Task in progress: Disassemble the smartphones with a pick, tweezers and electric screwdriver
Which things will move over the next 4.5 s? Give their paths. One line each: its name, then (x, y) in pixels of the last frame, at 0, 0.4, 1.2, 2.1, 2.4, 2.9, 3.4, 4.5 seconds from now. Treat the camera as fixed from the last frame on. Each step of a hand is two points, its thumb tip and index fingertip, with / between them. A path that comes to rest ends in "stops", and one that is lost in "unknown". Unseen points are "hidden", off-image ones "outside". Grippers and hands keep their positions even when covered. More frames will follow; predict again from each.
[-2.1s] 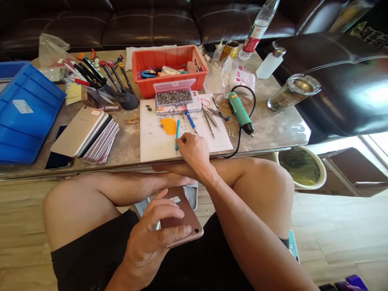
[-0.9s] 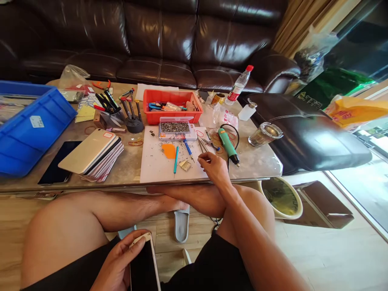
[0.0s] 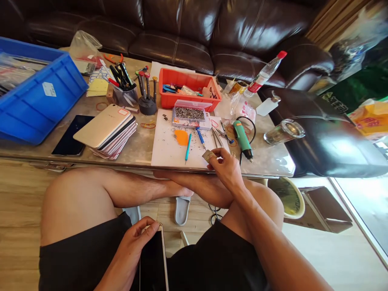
white-front smartphone: (153, 260) (152, 274) (152, 270) (157, 270) (153, 271) (153, 267) (155, 232) (153, 225)
flat metal pry pick: (209, 157) (192, 187) (170, 224) hidden hidden hidden hidden (177, 241)
left hand: (159, 222)/(157, 232) (156, 220)/(152, 238) (158, 222)/(153, 239) (158, 224)/(151, 243) (155, 223)/(143, 245) (151, 218)/(141, 240) (158, 205)/(165, 207) (149, 202)/(162, 199)
right hand: (210, 155)/(209, 156) (187, 185)/(192, 195) (167, 227)/(172, 240) (162, 224)/(166, 234) (162, 242)/(164, 253) (168, 265)/(173, 288) (172, 234)/(176, 251) (176, 221)/(176, 238)

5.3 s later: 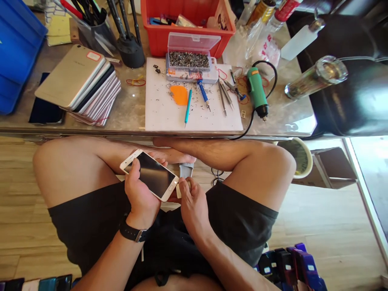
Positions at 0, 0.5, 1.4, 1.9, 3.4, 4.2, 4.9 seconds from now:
white-front smartphone: (150, 175) (151, 171) (173, 225) (174, 227) (173, 230) stops
flat metal pry pick: (179, 190) (180, 178) (184, 208) hidden hidden hidden hidden
left hand: (138, 158)/(147, 153) (147, 161)/(140, 146) (179, 232)/(190, 242) (180, 229)/(189, 237) unknown
right hand: (181, 177)/(178, 189) (179, 171)/(181, 185) (189, 215)/(192, 224) (187, 215)/(190, 219) (198, 211)/(196, 213) (200, 218)/(195, 222) (197, 215)/(196, 219)

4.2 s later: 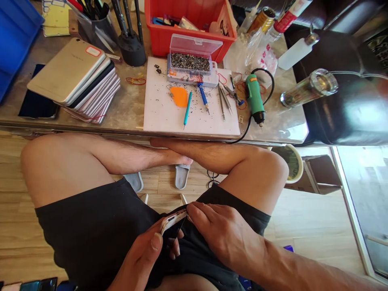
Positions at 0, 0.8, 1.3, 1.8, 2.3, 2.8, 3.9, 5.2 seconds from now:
white-front smartphone: (170, 231) (169, 234) (171, 234) (168, 239) (164, 231) (157, 218) (150, 220) (147, 173)
flat metal pry pick: hidden hidden hidden (194, 212) (194, 202) (176, 193) hidden (216, 111)
left hand: (160, 229)/(181, 238) (162, 226)/(180, 245) (164, 225)/(182, 238) (157, 221)/(177, 232) (160, 204)/(173, 203) (171, 210)/(164, 185) (150, 201)/(148, 194) (154, 158)/(145, 146)
right hand: (195, 220)/(191, 225) (192, 217)/(192, 222) (192, 217)/(188, 220) (192, 216)/(196, 222) (186, 205)/(188, 213) (174, 191)/(179, 205) (166, 222)/(164, 232) (219, 110)/(220, 104)

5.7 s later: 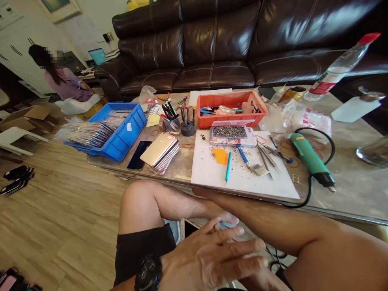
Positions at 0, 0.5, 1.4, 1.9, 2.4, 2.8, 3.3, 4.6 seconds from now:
white-front smartphone: (200, 232) (205, 238) (211, 224) (210, 228) (217, 234) (218, 238) (221, 243) (220, 246)
rose-gold phone back cover: hidden hidden (211, 224) (212, 229) (225, 242) (227, 249) (229, 253) (231, 257)
left hand: (233, 273)/(261, 259) (207, 268)/(250, 270) (223, 259)/(213, 217) (220, 263)/(207, 215) (222, 262)/(214, 214) (224, 268)/(215, 216) (237, 272)/(215, 216) (233, 274)/(215, 222)

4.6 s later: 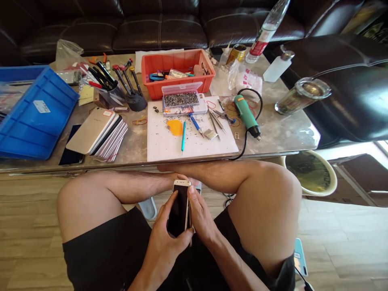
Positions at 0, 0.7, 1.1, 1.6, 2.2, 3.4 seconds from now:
white-front smartphone: (179, 210) (175, 224) (152, 212) (133, 213) (114, 281) hidden
rose-gold phone back cover: (190, 215) (186, 225) (191, 192) (156, 138) (145, 138) (145, 138)
left hand: (190, 228)/(176, 191) (181, 234)/(169, 204) (148, 222)/(164, 206) (120, 218)/(145, 200) (93, 240)/(140, 254) unknown
right hand: (191, 183)/(178, 175) (183, 201)/(178, 184) (193, 171)/(179, 179) (148, 129)/(147, 128) (151, 132)/(146, 128) (281, 96)/(278, 95)

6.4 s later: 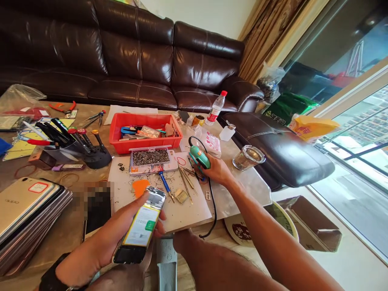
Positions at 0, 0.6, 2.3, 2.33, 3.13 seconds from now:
white-front smartphone: (142, 226) (143, 195) (154, 219) stops
green electric screwdriver: (199, 158) (207, 139) (167, 154) (167, 154) (179, 153)
left hand: (151, 194)/(163, 210) (143, 171)/(162, 178) (146, 182)/(164, 186) (147, 181)/(164, 186) (146, 185)/(164, 187)
right hand: (201, 166)/(202, 162) (201, 134)/(199, 144) (161, 133)/(159, 160) (161, 132)/(160, 159) (178, 143)/(170, 160)

